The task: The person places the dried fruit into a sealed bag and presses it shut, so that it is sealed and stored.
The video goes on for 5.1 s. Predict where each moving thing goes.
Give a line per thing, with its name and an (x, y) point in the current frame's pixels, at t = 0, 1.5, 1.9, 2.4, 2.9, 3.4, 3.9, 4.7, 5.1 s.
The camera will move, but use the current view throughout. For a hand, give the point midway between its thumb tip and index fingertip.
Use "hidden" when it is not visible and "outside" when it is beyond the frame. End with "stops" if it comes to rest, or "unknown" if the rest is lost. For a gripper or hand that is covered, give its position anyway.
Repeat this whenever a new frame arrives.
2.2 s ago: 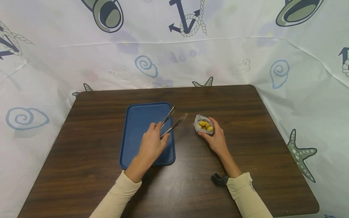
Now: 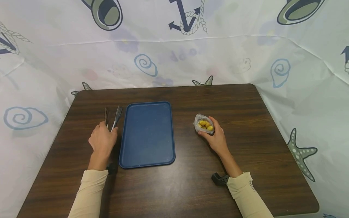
clear zip bag of dried fruit: (204, 125) (204, 128) (198, 133) (195, 133) (196, 129) (196, 127) (195, 128) (195, 125) (197, 124)
yellow dried fruit piece: (210, 128) (211, 130) (206, 133) (202, 132) (203, 126) (205, 124) (204, 125) (205, 117) hidden
left hand: (106, 125) (171, 128) (185, 126) (184, 129) (182, 127) (181, 119) (180, 117) (179, 108) (180, 105)
right hand: (200, 124) (202, 127) (199, 132) (198, 134) (202, 128) (202, 130) (200, 136) (203, 141) (203, 142)

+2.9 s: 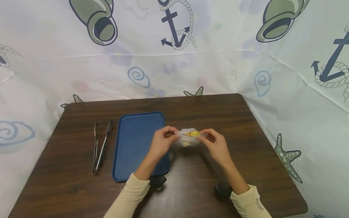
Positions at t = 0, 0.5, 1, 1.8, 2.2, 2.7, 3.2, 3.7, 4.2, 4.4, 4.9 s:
clear zip bag of dried fruit: (189, 137) (189, 135) (188, 135) (187, 132) (189, 132) (195, 132) (190, 132) (189, 130) stops
yellow dried fruit piece: (195, 134) (197, 132) (196, 133) (197, 124) hidden hidden hidden hidden hidden hidden hidden
left hand: (175, 135) (174, 128) (173, 125) (172, 117) (173, 114) (180, 118) (176, 118) (171, 133) (173, 139) (171, 140) (170, 142)
right hand: (194, 136) (194, 137) (193, 143) (196, 148) (196, 149) (196, 144) (200, 126) (200, 121) (202, 119) (205, 118) (206, 117)

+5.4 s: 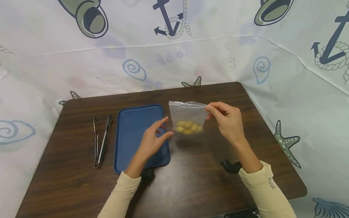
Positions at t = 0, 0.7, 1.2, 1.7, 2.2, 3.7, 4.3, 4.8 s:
clear zip bag of dried fruit: (188, 118) (187, 131) (184, 136) (185, 137) stops
left hand: (167, 125) (169, 122) (168, 127) (171, 128) (174, 129) (179, 130) (177, 131) (171, 132)
right hand: (201, 108) (198, 123) (195, 126) (193, 127) (189, 128) (181, 130) (183, 131) (191, 131)

